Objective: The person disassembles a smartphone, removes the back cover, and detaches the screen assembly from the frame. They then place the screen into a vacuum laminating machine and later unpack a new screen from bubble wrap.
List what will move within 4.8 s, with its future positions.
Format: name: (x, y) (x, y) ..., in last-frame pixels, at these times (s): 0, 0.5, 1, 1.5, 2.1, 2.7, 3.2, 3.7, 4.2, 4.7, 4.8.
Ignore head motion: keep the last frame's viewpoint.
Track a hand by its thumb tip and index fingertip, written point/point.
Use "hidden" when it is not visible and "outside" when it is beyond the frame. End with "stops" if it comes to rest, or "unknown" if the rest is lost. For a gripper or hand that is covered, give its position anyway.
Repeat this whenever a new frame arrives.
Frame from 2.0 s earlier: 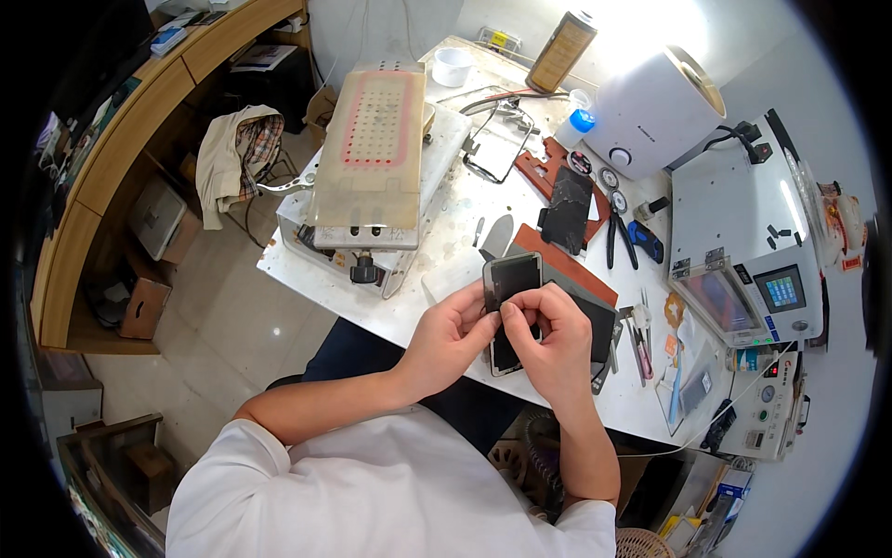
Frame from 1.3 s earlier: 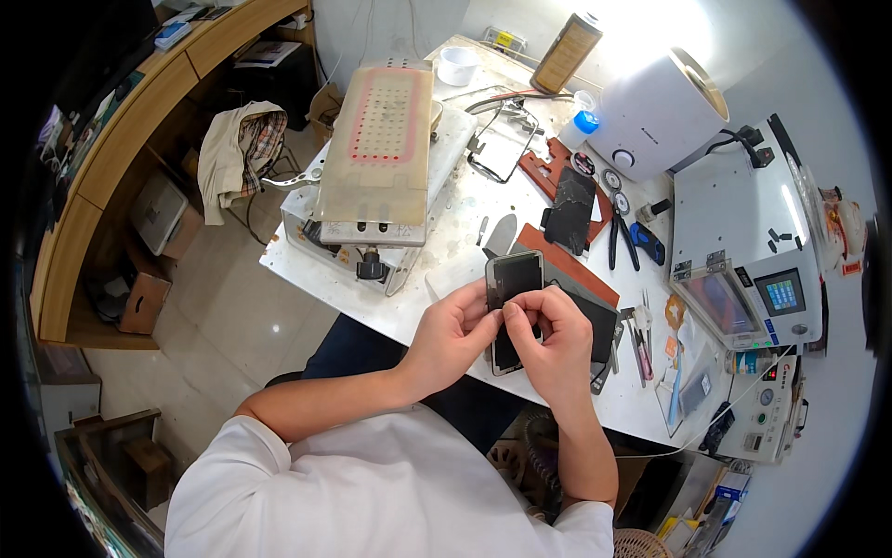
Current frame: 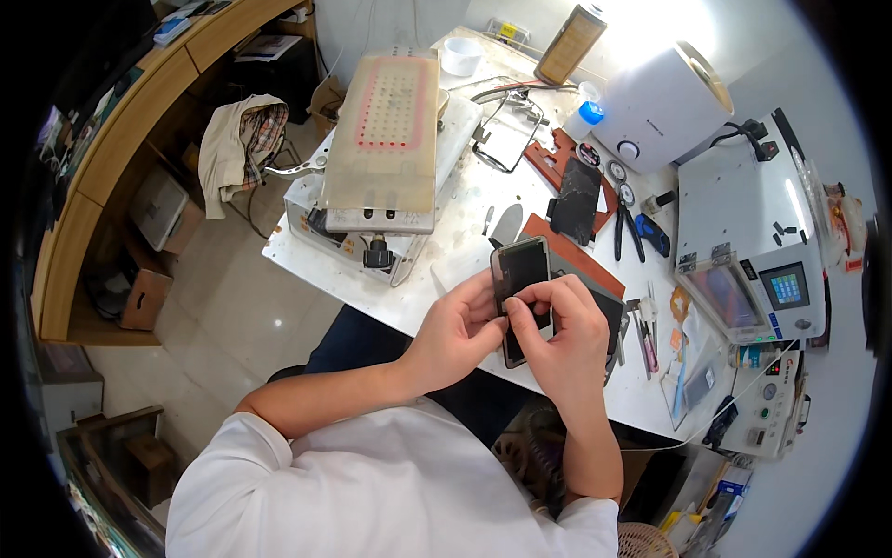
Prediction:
phone screen assembly: (523, 299) (515, 304) (514, 303) (506, 276) (508, 276) (506, 278) (507, 282) (508, 284) (515, 292) (529, 327) (532, 326)
left hand: (505, 317)/(522, 269) (483, 297)/(500, 282) (484, 295)/(500, 284) (465, 267)/(489, 264) (469, 267)/(489, 267) (466, 269)/(487, 269) (468, 273)/(489, 272) (468, 283)/(490, 275) (484, 290)/(500, 283) (501, 302)/(513, 286) (503, 305)/(514, 285)
right hand: (516, 304)/(527, 301) (514, 308)/(523, 307) (512, 310)/(518, 308) (490, 339)/(488, 309) (493, 334)/(491, 300) (483, 334)/(490, 303) (479, 333)/(493, 307) (497, 322)/(504, 302) (499, 328)/(504, 313) (530, 312)/(552, 275) (525, 315)/(553, 273)

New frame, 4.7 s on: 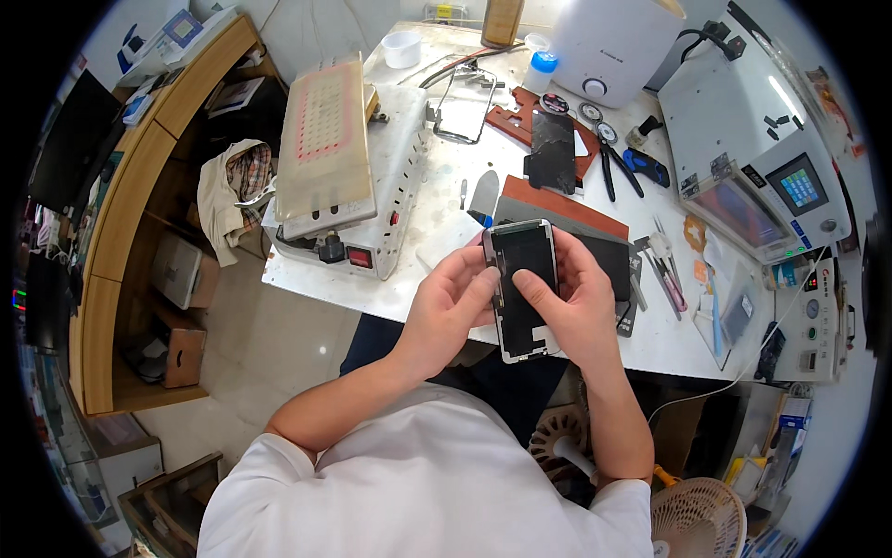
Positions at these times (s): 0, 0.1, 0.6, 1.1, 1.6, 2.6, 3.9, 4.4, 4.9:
phone screen assembly: (524, 290) (527, 289) (542, 303) (547, 311) (570, 305) (629, 324) (745, 371) (756, 397) (781, 402)
clear laminating machine door: (734, 212) (734, 212) (734, 212) (734, 212) (734, 212) (734, 212) (720, 208) (722, 231) (719, 271)
left hand: (488, 271)/(500, 253) (490, 274)/(501, 252) (497, 286)/(502, 277) (501, 293)/(510, 288) (537, 321)/(536, 294) (609, 313)/(609, 297) (751, 268)/(748, 241) (763, 305)/(757, 296) (645, 376)/(660, 350)
right hand: (519, 274)/(537, 232) (514, 278)/(537, 229) (518, 290)/(537, 234) (527, 300)/(542, 241) (552, 300)/(568, 260) (663, 370)/(596, 322) (746, 412)/(729, 357) (751, 444)/(745, 385) (769, 445)/(768, 387)

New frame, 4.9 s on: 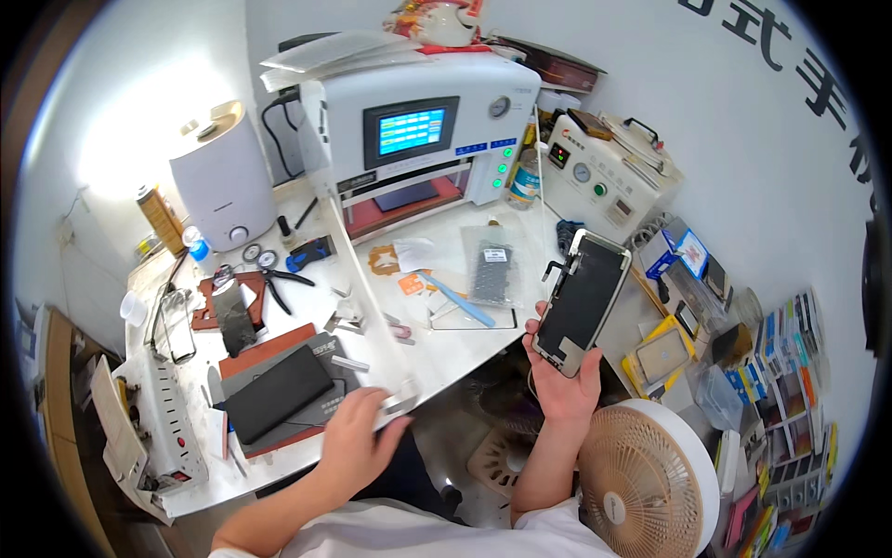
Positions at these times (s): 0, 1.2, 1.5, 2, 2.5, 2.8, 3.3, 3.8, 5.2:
phone screen assembly: (581, 303) (528, 295) (531, 282) (479, 239) (441, 228) (430, 228) (427, 232) (426, 229) (419, 208)
clear laminating machine door: (368, 300) (304, 310) stops
red tray with dark mat: (404, 204) (403, 205) (405, 208) (404, 248) (399, 250) (403, 250) (411, 248) (414, 247) (414, 221)
left hand: (402, 420)/(389, 395) (363, 210)/(377, 229) (372, 220)/(381, 235) (411, 278)/(420, 275) (415, 286)/(427, 281) (414, 287)/(426, 282) (413, 286)/(426, 281) (410, 288)/(422, 284) (402, 250)/(410, 243)
right hand: (603, 352)/(558, 304) (556, 326)/(523, 304) (564, 306)/(525, 289) (508, 252)/(491, 249) (443, 250)/(476, 225) (433, 250)/(468, 225) (428, 254)/(465, 231) (426, 252)/(460, 204) (443, 249)/(441, 233)

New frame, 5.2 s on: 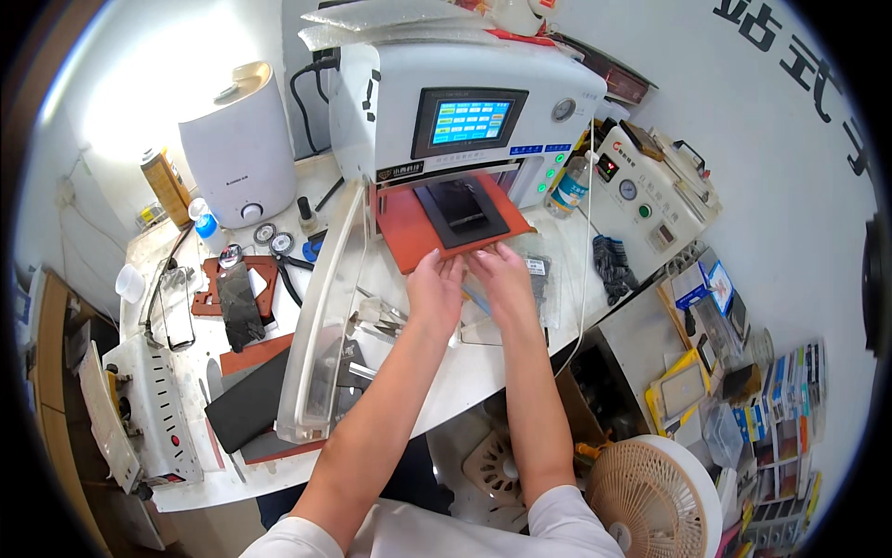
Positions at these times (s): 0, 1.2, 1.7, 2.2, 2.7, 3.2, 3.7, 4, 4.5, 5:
clear laminating machine door: (325, 310) (426, 276) (451, 198) stops
red tray with dark mat: (452, 219) (446, 201) stops
black foam pad: (254, 400) (254, 400) (254, 400) (254, 400) (254, 400) (254, 400) (260, 386) outside (401, 6) (290, 16)
left hand: (432, 247)/(440, 239) (384, 471)/(369, 428) (257, 466)/(229, 451) (263, 468)/(238, 454) (273, 473)/(248, 465) (277, 474)/(251, 472) (278, 472)/(249, 471) (283, 477)/(257, 473) (285, 482)/(270, 480) (310, 521)/(300, 481)
right hand: (478, 252)/(476, 233) (557, 326)/(567, 304) (507, 262)/(524, 241) (524, 199)/(545, 190) (531, 200)/(546, 184) (521, 225)/(538, 209) (308, 401)/(263, 345) (499, 1)/outside outside (231, 145)/(239, 130)

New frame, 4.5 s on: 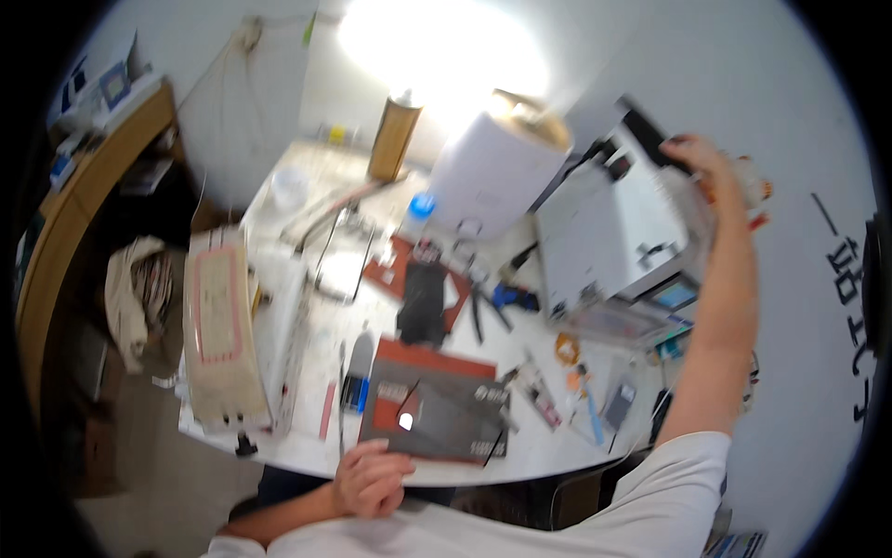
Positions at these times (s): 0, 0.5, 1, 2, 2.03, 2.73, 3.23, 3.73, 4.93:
cracked black screen glass: (422, 301) (422, 301) (422, 294) (350, 485) (349, 488) (200, 509) hidden hidden hidden
left hand: (393, 478)/(399, 476) (416, 522)/(421, 484) (302, 511)/(307, 499) (332, 510)/(341, 497) (332, 512)/(340, 499) (205, 524)/(201, 517) (92, 497)/(100, 498) (200, 506)/(212, 514) (342, 508)/(351, 496)
right hand: (673, 143)/(681, 140) (613, 237)/(614, 225) (432, 317)/(450, 331) (381, 512)/(379, 499) (381, 514)/(379, 501) (310, 512)/(309, 502) (299, 518)/(301, 506) (310, 528)/(322, 527) (476, 444)/(481, 432)

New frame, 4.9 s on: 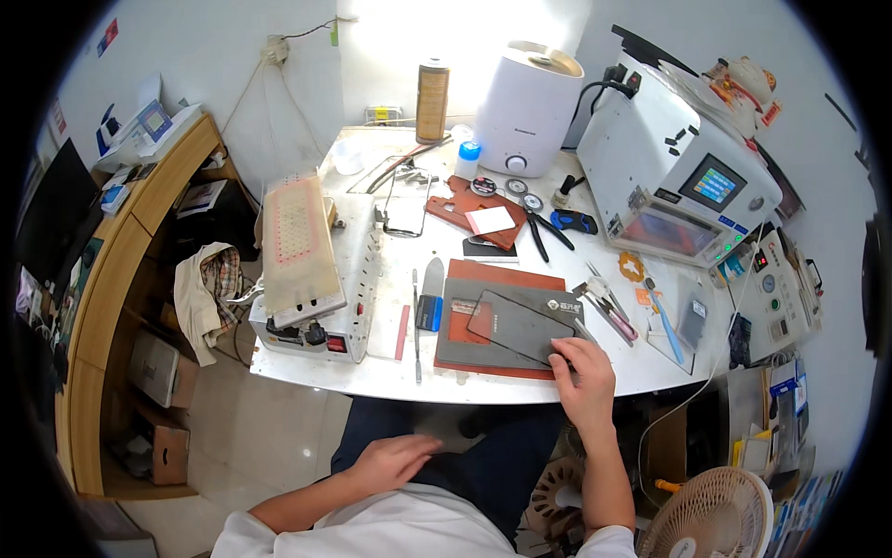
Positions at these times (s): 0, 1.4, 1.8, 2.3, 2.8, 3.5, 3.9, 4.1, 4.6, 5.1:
thin black phone bezel frame: (407, 201) (429, 419) (341, 478) (274, 496) outside hidden hidden hidden hidden hidden
left hand: (419, 459)/(429, 443) (384, 432)/(396, 408) (332, 487)/(347, 482) (286, 509)/(290, 499) outside (284, 542)/(297, 545) (307, 542)/(311, 545) (312, 537)/(315, 540) (343, 479)/(341, 481) (323, 495)/(324, 498)
right hand: (554, 357)/(557, 344) (464, 448)/(468, 446) (396, 490)/(401, 486) (327, 511)/(318, 487) (344, 501)/(339, 486) (357, 511)/(366, 510) (473, 476)/(470, 454) (487, 461)/(488, 446) (529, 473)/(529, 475) (498, 540)/(494, 548)

